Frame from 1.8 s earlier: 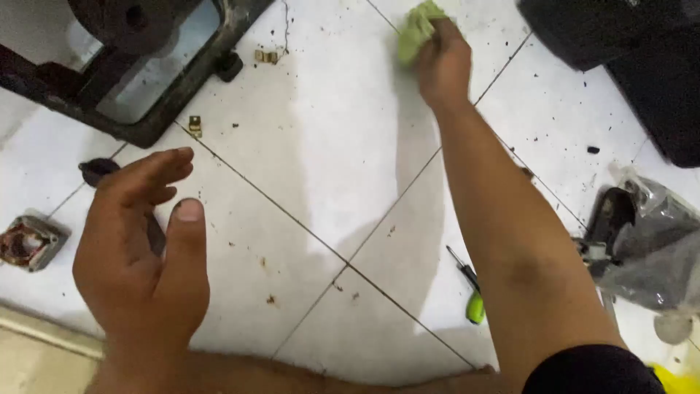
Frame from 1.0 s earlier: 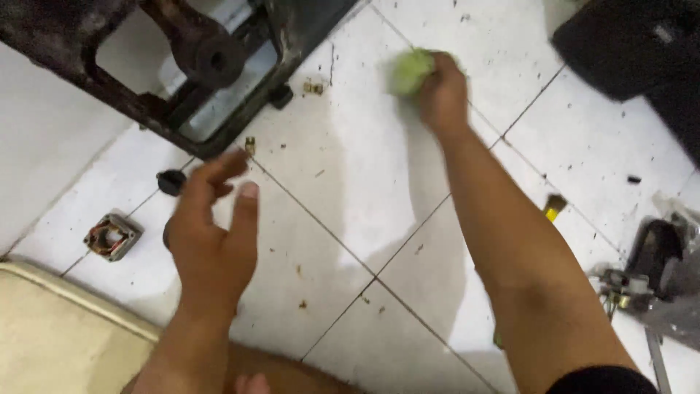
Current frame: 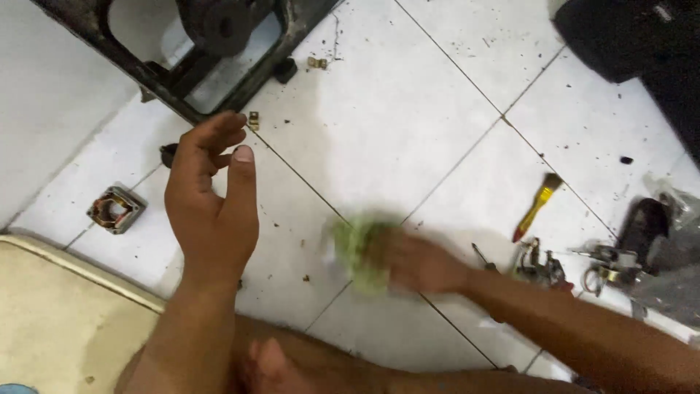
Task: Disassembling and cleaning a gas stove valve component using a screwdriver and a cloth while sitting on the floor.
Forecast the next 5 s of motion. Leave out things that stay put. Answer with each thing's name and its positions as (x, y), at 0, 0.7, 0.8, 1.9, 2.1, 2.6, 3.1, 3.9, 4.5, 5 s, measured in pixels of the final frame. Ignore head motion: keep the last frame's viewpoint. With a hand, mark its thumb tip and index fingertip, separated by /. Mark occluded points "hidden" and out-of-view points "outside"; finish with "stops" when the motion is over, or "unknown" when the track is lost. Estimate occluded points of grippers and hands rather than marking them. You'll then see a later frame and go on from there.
green cloth: (363, 250) (368, 130) (359, 149) (326, 150) stops
metal gas valve with igniter wire: (538, 264) (538, 264) (538, 264) (531, 244) (574, 271) outside outside hidden outside outside
left hand: (246, 155)/(232, 121) (328, 178)/(315, 196) (358, 211)/(348, 167) (423, 334)/(427, 312) outside/(413, 375) outside outside outside outside (317, 197)/(322, 148)
right hand: (384, 280)/(362, 252) (386, 124)/(394, 130) (390, 135)/(385, 150) (533, 244)/(530, 249) (580, 267)/(571, 255) outside outside outside outside outside

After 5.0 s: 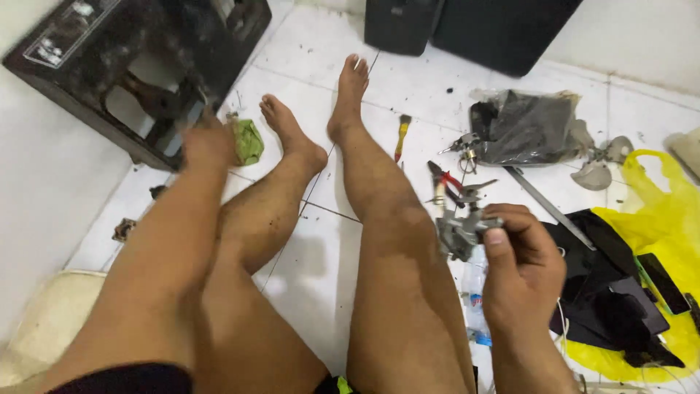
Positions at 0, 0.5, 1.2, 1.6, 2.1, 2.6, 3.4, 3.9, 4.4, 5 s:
metal gas valve with igniter wire: (462, 228) (508, 212) (519, 231) (502, 238) (481, 239) (492, 241) (513, 234) (535, 223) (482, 223) (363, 314)
left hand: (243, 167)/(239, 142) (219, 141)/(210, 122) (254, 269)/(261, 236) (256, 257)/(269, 218) (268, 241)/(265, 226) (259, 248)/(262, 204) (282, 253)/(276, 214) (287, 186)/(282, 156) (250, 156)/(252, 128) (325, 329)/(371, 292)
right hand: (490, 239)/(487, 229) (542, 217)/(539, 212) (556, 235)/(553, 227) (537, 238)/(533, 231) (518, 236)/(514, 232) (526, 240)/(525, 233) (552, 235)/(550, 231) (573, 229)/(571, 222) (517, 223)/(515, 216) (407, 324)/(397, 305)

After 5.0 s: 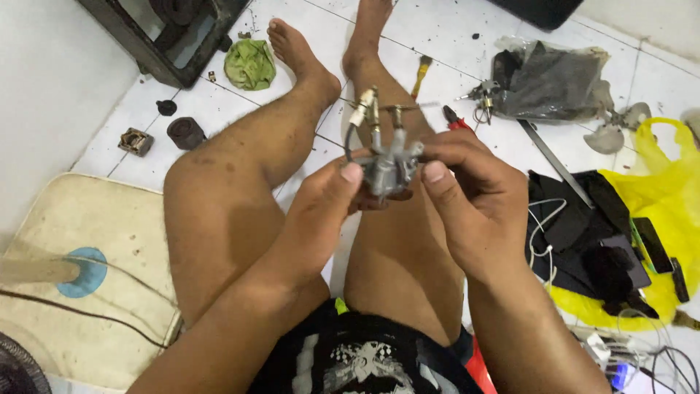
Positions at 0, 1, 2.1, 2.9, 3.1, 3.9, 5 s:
metal gas valve with igniter wire: (387, 167) (440, 250) (320, 77) (219, 17) outside outside outside
black stove knob: (166, 107) (166, 107) (166, 107) (166, 107) hidden hidden (343, 55)
left hand: (356, 172)/(393, 157) (430, 313)/(424, 228) (328, 131)/(306, 74) (227, 24)/(213, 21) outside (10, 6)/outside outside
right hand: (427, 173)/(418, 161) (514, 273)/(521, 198) (352, 118)/(333, 65) (452, 12)/(455, 11) (377, 62)/(371, 57) (120, 67)/(105, 68) outside

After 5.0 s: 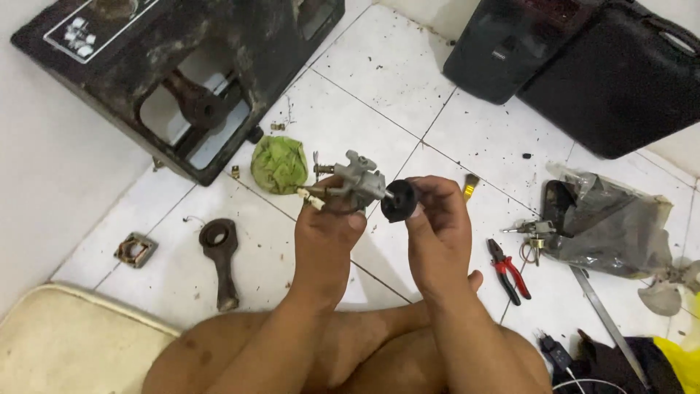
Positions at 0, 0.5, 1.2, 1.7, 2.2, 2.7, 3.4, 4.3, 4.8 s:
metal gas valve with igniter wire: (352, 184) (345, 192) (337, 213) (344, 222) (337, 222) (340, 227) (275, 183) (108, 191) outside
black stove knob: (398, 200) (387, 207) (393, 223) (396, 237) (386, 232) (389, 239) (365, 228) (361, 173) (361, 173)
left hand: (365, 216)/(346, 179) (355, 221)/(340, 188) (363, 261)/(338, 210) (356, 284)/(346, 203) (354, 270)/(323, 224) (351, 278)/(338, 213) (282, 199)/(269, 190) unknown
right hand: (406, 207)/(414, 186) (389, 212)/(398, 192) (390, 227)/(391, 209) (400, 226)/(384, 225) (382, 244)/(397, 222) (389, 237)/(375, 227) (365, 230)/(378, 213) (343, 266)/(346, 252) (318, 310)/(320, 296)

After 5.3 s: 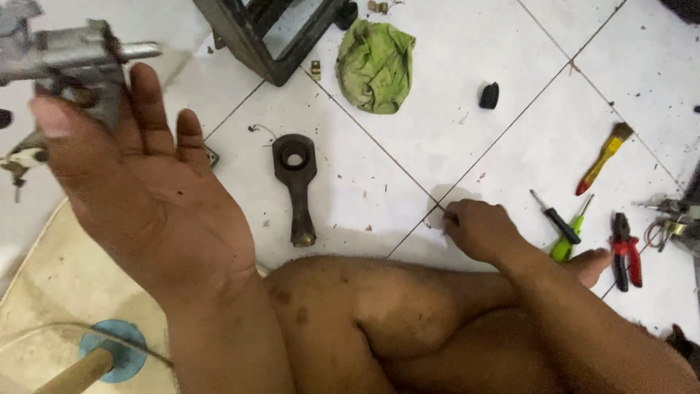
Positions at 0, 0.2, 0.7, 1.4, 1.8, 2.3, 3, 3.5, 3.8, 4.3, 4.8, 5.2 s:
metal gas valve with igniter wire: (66, 60) (131, 55) (199, 55) (395, 95) (669, 178) (587, 160) (608, 191) (616, 215) (627, 220) (628, 221) (521, 173) (512, 166)
black stove knob: (346, 15) (346, 15) (346, 15) (450, 124) (527, 166) (489, 171) (494, 197) (503, 211) (503, 218) (500, 218) (487, 176) (485, 175)
left hand: (62, 136)/(79, 68) (138, 113)/(113, 58) (231, 117)/(187, 68) (424, 134)/(382, 90) (678, 248)/(648, 145) (604, 215)/(563, 136) (626, 253)/(575, 162) (622, 287)/(598, 196) (661, 298)/(595, 182) (666, 294)/(599, 176) (533, 213)/(503, 172) (512, 205)/(498, 166)
right hand: (449, 221)/(452, 226) (414, 123)/(419, 124) (353, 35)/(365, 21) (463, 132)/(479, 114) (581, 210)/(632, 178) (551, 206)/(591, 180) (546, 233)/(591, 201) (588, 255)/(600, 216) (596, 250)/(603, 226) (591, 248)/(596, 225) (564, 202)/(590, 178) (575, 193)/(557, 199)

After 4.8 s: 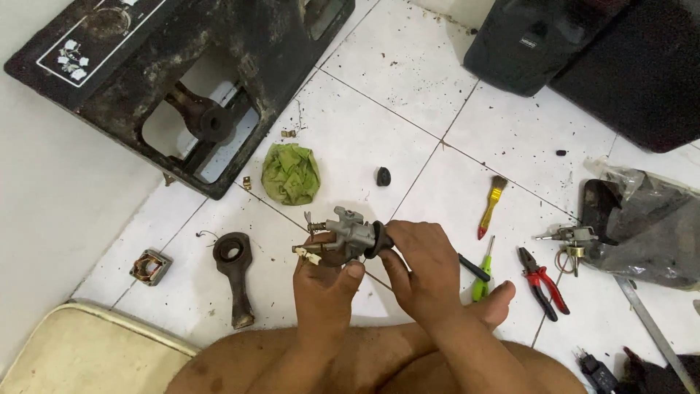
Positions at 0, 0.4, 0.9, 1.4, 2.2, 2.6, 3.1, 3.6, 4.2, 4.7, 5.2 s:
metal gas valve with igniter wire: (349, 235) (351, 230) (360, 240) (336, 251) (343, 257) (347, 264) (336, 255) (334, 263) (338, 253) (353, 222) (361, 219)
black stove knob: (378, 239) (379, 238) (385, 248) (363, 261) (370, 263) (379, 270) (366, 262) (369, 267) (372, 254) (374, 243) (381, 244)
left hand: (360, 266)/(342, 237) (355, 262)/(346, 233) (359, 277)/(357, 216) (352, 273)/(349, 234) (359, 276)/(352, 241) (365, 286)/(363, 252) (350, 270)/(347, 242) (345, 282)/(343, 250) (364, 268)/(347, 238) (362, 257)/(358, 224) (361, 260)/(357, 224)
right hand: (379, 252)/(382, 230) (383, 243)/(379, 250) (401, 229)/(361, 262) (375, 259)/(350, 261) (378, 255)/(353, 265) (379, 257)/(364, 284) (379, 263)/(353, 268) (377, 272)/(354, 269) (379, 250)/(354, 237) (391, 241)/(367, 261) (382, 254)/(377, 260)

